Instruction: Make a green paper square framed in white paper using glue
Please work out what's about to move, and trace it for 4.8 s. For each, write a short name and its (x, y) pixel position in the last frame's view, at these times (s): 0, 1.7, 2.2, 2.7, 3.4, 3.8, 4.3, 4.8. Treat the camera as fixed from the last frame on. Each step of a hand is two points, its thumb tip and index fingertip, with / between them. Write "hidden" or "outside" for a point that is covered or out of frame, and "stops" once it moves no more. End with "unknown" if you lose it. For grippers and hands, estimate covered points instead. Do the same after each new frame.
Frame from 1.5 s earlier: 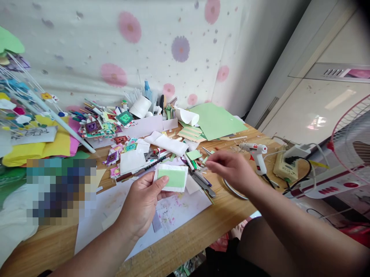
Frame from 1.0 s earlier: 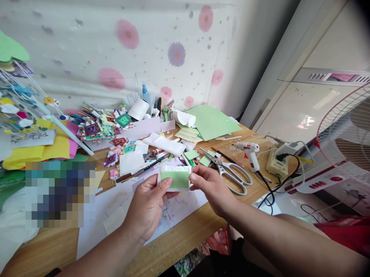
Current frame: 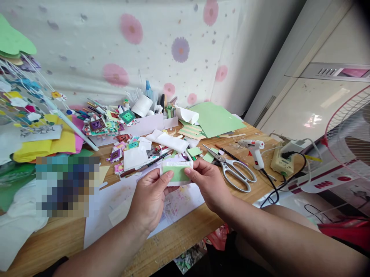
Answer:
green paper rectangle on white paper backing: (177, 173) (157, 177) (159, 179) (158, 181) (160, 182) (159, 182) stops
white hot glue gun: (254, 148) hidden (193, 175) (191, 178) (193, 179) (195, 180) (200, 182) (202, 184)
left hand: (175, 169)/(176, 166) (153, 174)/(154, 178) (157, 179)/(152, 189) (157, 180)/(151, 191) (157, 181)/(151, 193) (155, 180)/(145, 196) (153, 179)/(148, 193) (152, 179)/(149, 190)

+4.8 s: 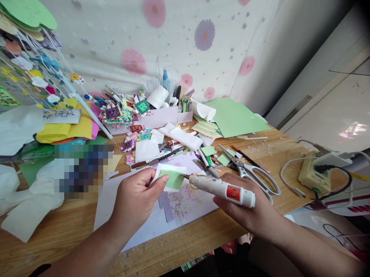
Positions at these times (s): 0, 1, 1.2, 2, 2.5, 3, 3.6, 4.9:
green paper rectangle on white paper backing: (170, 178) (170, 177) (168, 177) (164, 174) (172, 182) (185, 196) (190, 213) (188, 211)
white hot glue gun: (223, 191) (224, 188) (224, 187) (219, 200) (275, 145) (284, 157) stops
left hand: (165, 176)/(160, 188) (164, 176)/(154, 192) (163, 174)/(158, 187) (166, 169)/(165, 169) (173, 175)/(173, 173) (185, 190)/(173, 198) (187, 203)/(181, 208) (188, 200)/(185, 205)
right hand: (215, 198)/(224, 203) (218, 193)/(227, 202) (218, 194)/(228, 202) (216, 206)/(222, 213) (265, 152)/(266, 152) (366, 140)/(348, 129) (194, 203)/(196, 203) (192, 203)/(199, 214)

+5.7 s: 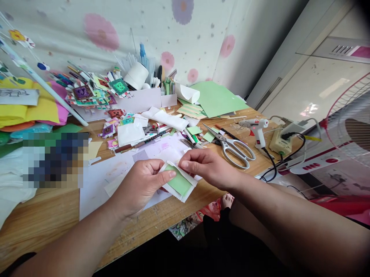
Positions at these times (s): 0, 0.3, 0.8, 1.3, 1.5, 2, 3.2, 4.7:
green paper rectangle on white paper backing: (179, 182) (179, 183) (179, 185) (178, 181) (179, 179) (175, 176) (175, 177) (166, 167)
left hand: (175, 173)/(173, 178) (175, 176)/(172, 181) (177, 174)/(172, 183) (176, 172)/(171, 180) (177, 169)/(174, 176) (169, 162)/(167, 170) (175, 168)/(173, 173) (164, 158)/(162, 164)
right hand: (178, 164)/(183, 174) (173, 170)/(178, 174) (169, 168)/(173, 173) (173, 169)/(182, 173) (175, 168)/(181, 171) (178, 169)/(184, 172) (179, 171)/(185, 170) (203, 151)/(208, 154)

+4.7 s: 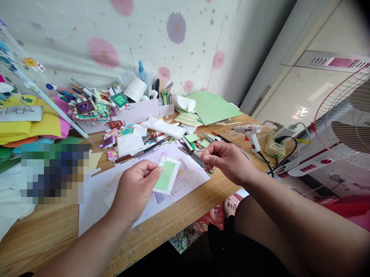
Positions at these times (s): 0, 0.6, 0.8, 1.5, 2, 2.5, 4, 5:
green paper rectangle on white paper backing: (166, 175) (166, 175) (169, 178) (169, 177) (169, 178) (177, 188) (168, 185) (168, 184)
white hot glue gun: (251, 134) (251, 134) (251, 134) (251, 134) (251, 134) (251, 134) (249, 131) (208, 177)
left hand: (164, 166)/(162, 172) (163, 167)/(160, 173) (165, 171)/(162, 174) (165, 169)/(163, 174) (166, 170)/(164, 175) (174, 177)/(171, 185) (168, 170)/(167, 179) (165, 173)/(165, 182)
right hand: (200, 158)/(205, 161) (218, 163)/(217, 166) (194, 171)/(200, 175) (194, 171)/(199, 171) (203, 171)/(197, 175) (195, 166)/(190, 166) (252, 139)/(259, 143) (202, 185)/(214, 189)

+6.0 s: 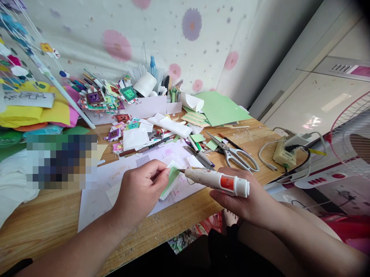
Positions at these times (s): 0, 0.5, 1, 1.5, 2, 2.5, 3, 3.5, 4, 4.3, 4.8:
green paper rectangle on white paper backing: (170, 180) (167, 179) (175, 185) (181, 203) (179, 203) (179, 203) (180, 201) (179, 201) (177, 197) (182, 201) (186, 198)
white hot glue gun: (217, 182) (248, 142) (261, 137) (260, 140) stops
left hand: (168, 171)/(168, 179) (168, 165)/(167, 173) (175, 171)/(173, 179) (183, 185)/(179, 198) (183, 185)/(178, 197) (182, 184)/(175, 196) (183, 183)/(178, 194) (185, 181)/(182, 189) (180, 176)/(178, 187) (183, 180)/(181, 191) (180, 173)/(178, 187)
right hand: (212, 191)/(224, 196) (240, 152)/(239, 150) (260, 130)/(266, 126) (187, 178)/(190, 183) (185, 182)/(190, 186) (184, 183)/(187, 186) (184, 186)/(191, 187) (186, 187)/(190, 189) (185, 184)/(191, 185) (190, 188)/(192, 188) (186, 180)/(192, 182)

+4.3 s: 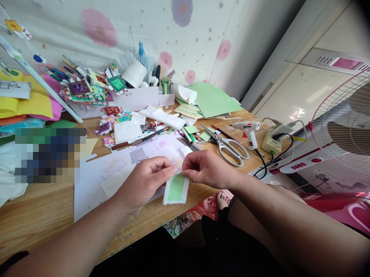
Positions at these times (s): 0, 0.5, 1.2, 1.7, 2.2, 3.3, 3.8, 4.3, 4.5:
green paper rectangle on white paper backing: (176, 188) (180, 185) (190, 181) (189, 180) (185, 173) (184, 176) (176, 164) stops
white hot glue gun: (250, 130) (250, 130) (250, 130) (250, 130) (250, 130) (250, 130) (250, 130) (242, 143) (236, 153)
left hand: (177, 168)/(175, 178) (174, 162)/(172, 175) (178, 168)/(177, 176) (178, 169)/(174, 178) (174, 163)/(171, 171) (174, 164)/(172, 175) (166, 155)/(166, 162) (163, 157)/(162, 166) (163, 159)/(163, 167)
right hand: (185, 176)/(186, 176) (179, 168)/(186, 170) (184, 162)/(188, 164) (183, 164)/(186, 165) (182, 160)/(177, 155) (179, 172)/(176, 162) (262, 136)/(262, 140) unknown

